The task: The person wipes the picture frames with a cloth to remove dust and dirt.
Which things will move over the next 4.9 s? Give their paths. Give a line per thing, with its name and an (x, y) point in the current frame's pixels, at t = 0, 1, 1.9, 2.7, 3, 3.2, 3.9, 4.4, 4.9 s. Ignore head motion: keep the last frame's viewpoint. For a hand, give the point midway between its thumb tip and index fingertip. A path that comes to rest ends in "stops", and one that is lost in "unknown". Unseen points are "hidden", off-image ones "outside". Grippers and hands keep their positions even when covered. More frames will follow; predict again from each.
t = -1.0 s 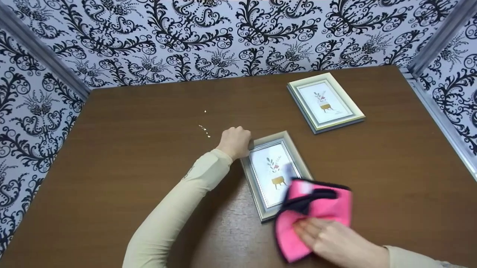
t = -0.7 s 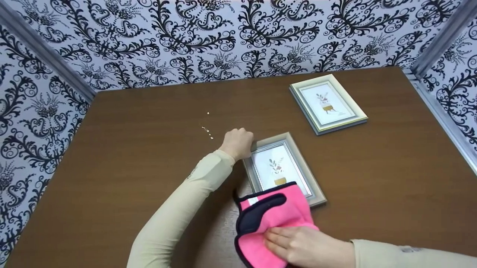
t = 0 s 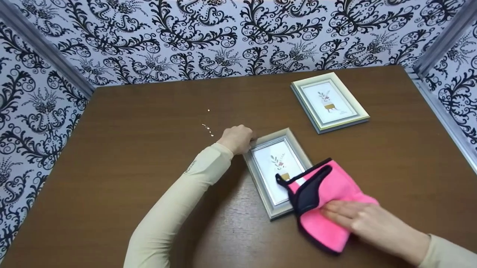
pink cloth with black trim: (328, 204) (272, 161) (287, 205) (257, 162) (257, 163) (262, 184) (261, 175) (272, 201) (259, 165)
left hand: (250, 147) (248, 143) (249, 146) (249, 140) (248, 141) (248, 144) (248, 143) (248, 148) (256, 202)
right hand: (331, 218) (266, 181) (281, 227) (250, 183) (250, 184) (260, 207) (259, 198) (275, 224) (263, 184)

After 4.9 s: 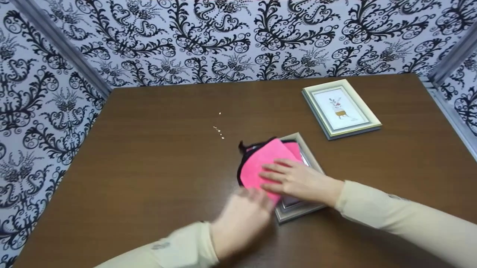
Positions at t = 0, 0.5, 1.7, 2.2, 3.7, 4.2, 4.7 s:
pink cloth with black trim: (268, 169) (263, 172) (267, 152) (277, 155) (327, 198) (351, 184) (354, 167)
beige picture frame with plant print: (290, 177) (289, 178) (302, 178) (301, 178) (298, 177) (296, 174) (274, 140)
left hand: (265, 205) (291, 218) (287, 223) (287, 221) (287, 217) (280, 211) (262, 177)
right hand: (271, 188) (263, 193) (267, 169) (280, 171) (338, 214) (365, 181) (367, 160)

